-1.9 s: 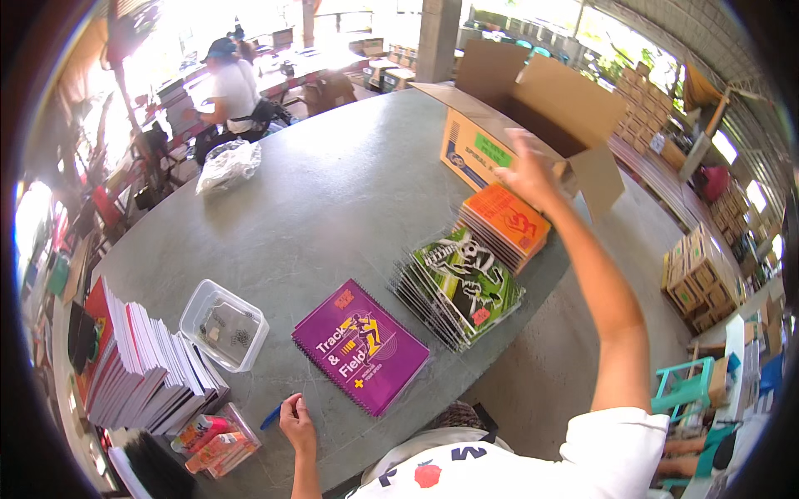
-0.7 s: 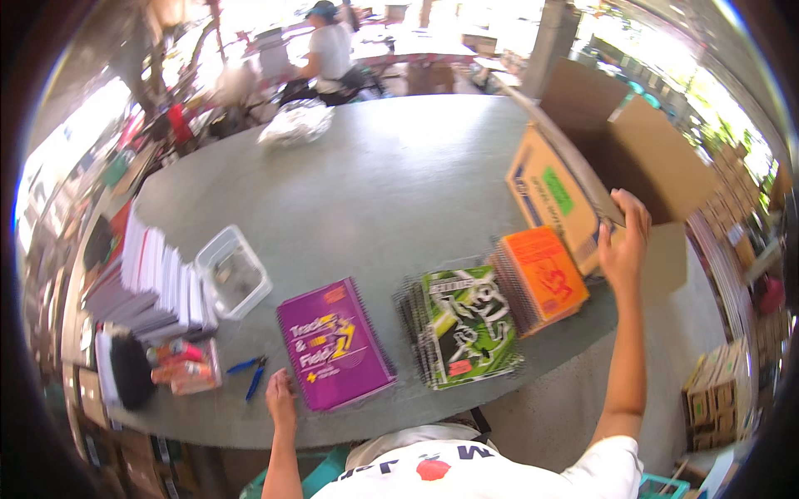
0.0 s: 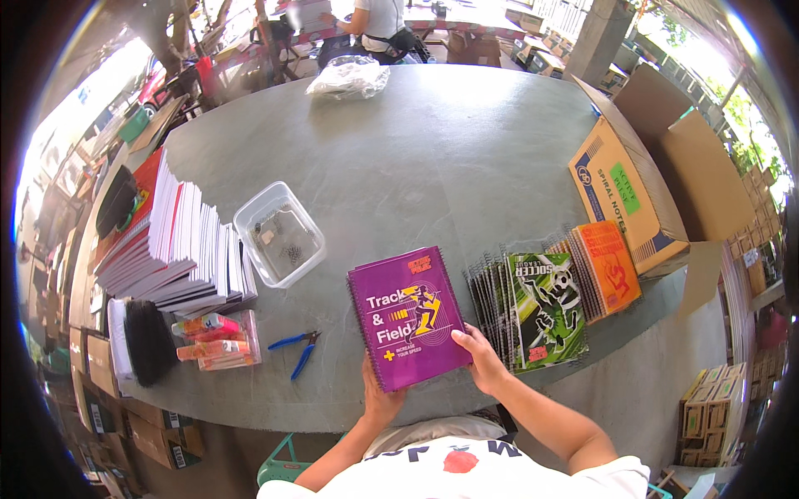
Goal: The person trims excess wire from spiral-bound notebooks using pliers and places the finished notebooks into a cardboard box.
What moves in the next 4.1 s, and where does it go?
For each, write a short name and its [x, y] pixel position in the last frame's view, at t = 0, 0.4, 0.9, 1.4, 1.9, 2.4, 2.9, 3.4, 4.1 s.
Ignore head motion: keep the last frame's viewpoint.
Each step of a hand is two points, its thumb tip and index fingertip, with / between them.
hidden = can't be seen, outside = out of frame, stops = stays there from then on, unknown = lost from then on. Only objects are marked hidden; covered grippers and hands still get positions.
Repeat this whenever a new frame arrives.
stack of purple Track & Field notebooks: [409, 318] [420, 224] [494, 155] [510, 141] stops
stack of green soccer notebooks: [531, 309] [531, 309] [531, 309] [531, 309] [530, 307] [453, 308] [433, 320] [439, 326] [424, 321]
blue-handled cutting pliers: [300, 348] [300, 348] [300, 348] [300, 348] [300, 348] [300, 348] [308, 339] [317, 330] [360, 309]
left hand: [410, 383]/[382, 349] [409, 288]/[391, 252] [486, 204]/[461, 169] [471, 211]/[459, 192] [490, 296]/[474, 279] [420, 319]/[393, 302] [343, 360]/[316, 327] [332, 350]/[317, 332] [365, 324]/[359, 301]
right hand: [453, 332]/[454, 323] [446, 229]/[439, 238] [523, 159]/[519, 166] [580, 209]/[577, 205] [583, 276]/[558, 287] [491, 259]/[478, 274] [401, 261]/[413, 220] [403, 309]/[400, 283] [383, 299]/[392, 287]

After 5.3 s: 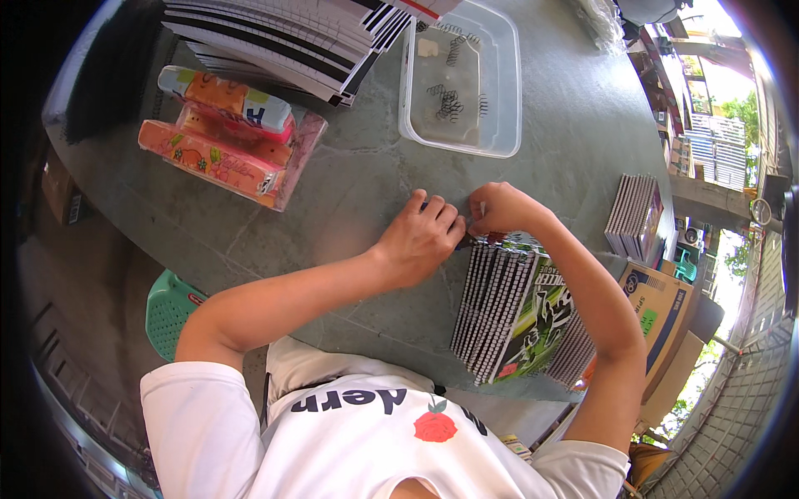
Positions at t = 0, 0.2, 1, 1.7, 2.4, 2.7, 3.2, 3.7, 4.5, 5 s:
blue-handled cutting pliers: [463, 242] [465, 242] [462, 240] [474, 248] [479, 248] [483, 251] [482, 251] [485, 252] [492, 261] [495, 263]
left hand: [437, 243]/[457, 218] [442, 243]/[454, 228] [431, 247]/[439, 232] [446, 243]/[460, 225] [455, 246]/[476, 222] [461, 240]/[482, 217] [452, 248]/[470, 229] [453, 254]/[471, 233] [465, 253]/[489, 227] [460, 260]/[477, 242]
right hand: [477, 233]/[482, 223] [476, 233]/[471, 230] [480, 233]/[477, 229] [484, 233]/[476, 229] [485, 231]/[478, 231] [487, 234]/[479, 231] [487, 235]/[475, 233] [486, 240]/[477, 243] [488, 216]/[484, 227] [490, 219]/[485, 230]

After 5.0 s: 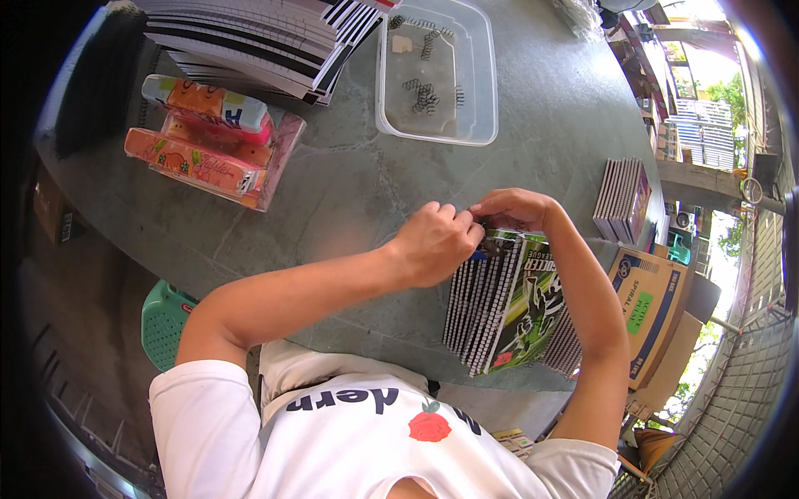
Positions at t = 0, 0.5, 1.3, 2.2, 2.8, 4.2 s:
blue-handled cutting pliers: [481, 251] [483, 234] [415, 291] [390, 276] [390, 276] [411, 257]
left hand: [446, 251]/[461, 232] [462, 230]/[476, 204] [394, 299]/[408, 271] [281, 255]/[267, 223] [444, 238]/[455, 221] [391, 276]/[395, 241]
right hand: [474, 208]/[470, 220] [480, 207]/[473, 215] [469, 240]/[459, 235] [445, 122]/[444, 113] [575, 268]/[573, 258] [492, 242]/[500, 237]

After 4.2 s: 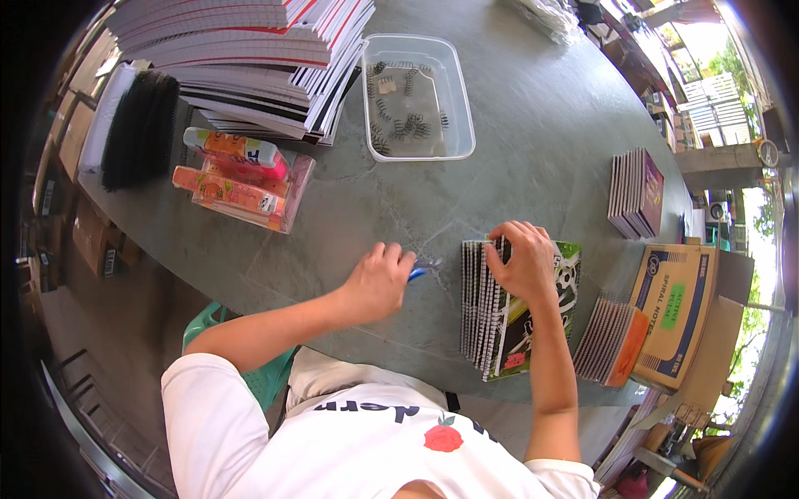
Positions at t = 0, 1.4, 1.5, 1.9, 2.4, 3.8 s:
blue-handled cutting pliers: [419, 271] [436, 275] [436, 276] [455, 257] [442, 279] [464, 254]
left hand: [404, 290]/[405, 258] [444, 255]/[443, 274] [444, 253]/[444, 273] [447, 264]/[436, 261] [444, 256]/[450, 277] [465, 263]/[461, 279]
right hand: [489, 247]/[498, 241] [501, 233]/[501, 239] [500, 234]/[501, 238] unknown

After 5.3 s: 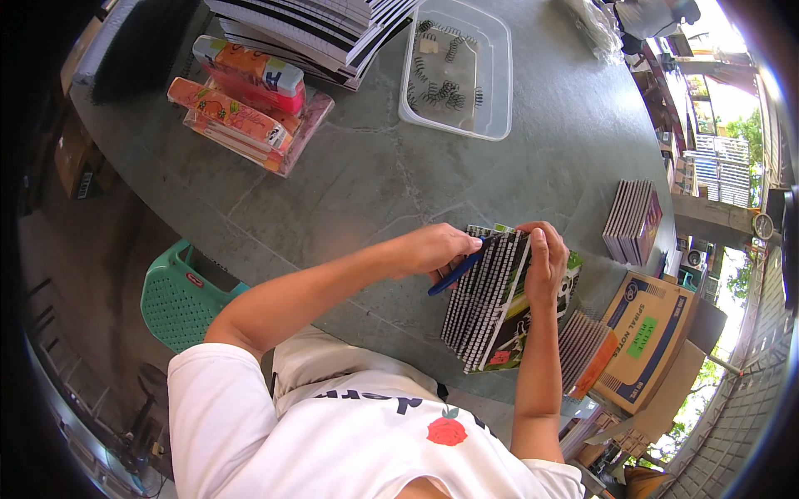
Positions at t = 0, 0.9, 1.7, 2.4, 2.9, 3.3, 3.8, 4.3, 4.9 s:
stack of green soccer notebooks: [503, 299] [504, 300] [504, 301] [506, 301] [507, 300] [507, 302] [514, 311] [502, 298] [517, 274]
blue-handled cutting pliers: [459, 266] [465, 277] [480, 256] [480, 255] [486, 241] [456, 267] [417, 215] [395, 211] [395, 211]
left hand: [476, 242]/[472, 265] [472, 252]/[473, 280] [481, 263]/[460, 258] [476, 265]/[457, 249] [487, 246]/[468, 253] [486, 247]/[473, 258] [410, 223]/[406, 189] [562, 225]/[547, 250] [472, 234]/[463, 223]
right hand: [535, 232]/[522, 232] [533, 232]/[523, 235] [543, 232]/[522, 236] [545, 233]/[524, 235] [547, 234]/[522, 235] [544, 233]/[521, 235] [520, 231]/[513, 229] [409, 331]/[391, 314] [562, 311]/[526, 288]

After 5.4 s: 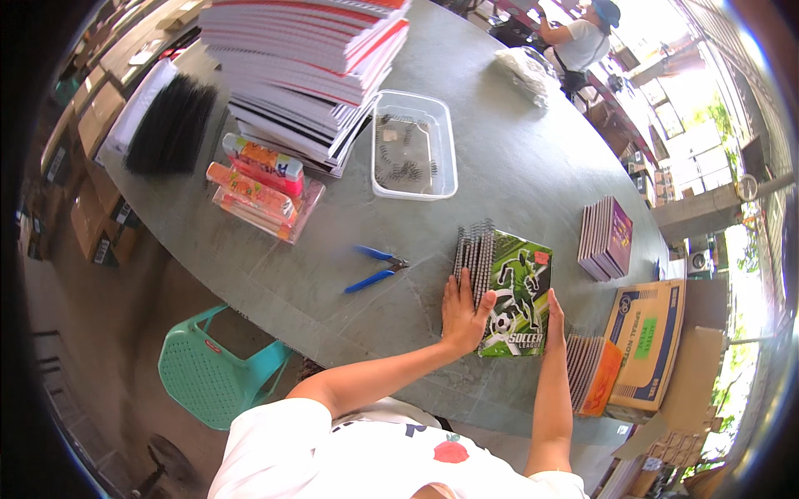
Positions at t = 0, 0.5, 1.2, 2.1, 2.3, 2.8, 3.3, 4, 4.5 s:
stack of green soccer notebooks: [503, 289] [507, 322] [486, 314] stops
blue-handled cutting pliers: [380, 267] [380, 267] [382, 268] [449, 263] [452, 265] [449, 270] [454, 266] [454, 274] [452, 273]
left hand: [492, 296]/[459, 272] [490, 339]/[458, 309] [371, 301]/[375, 253] [431, 273]/[438, 252] [428, 274]/[432, 263] [431, 281]/[436, 264] [433, 278]/[441, 259] [435, 281]/[449, 259] [432, 284]/[441, 262]
right hand: [547, 291]/[527, 287] [552, 325]/[533, 322] [463, 251]/[480, 233] [459, 258]/[463, 256] [460, 260]/[458, 261] [461, 263]/[462, 265] [462, 264]/[460, 265] [464, 267]/[462, 268] [469, 268]/[465, 271]

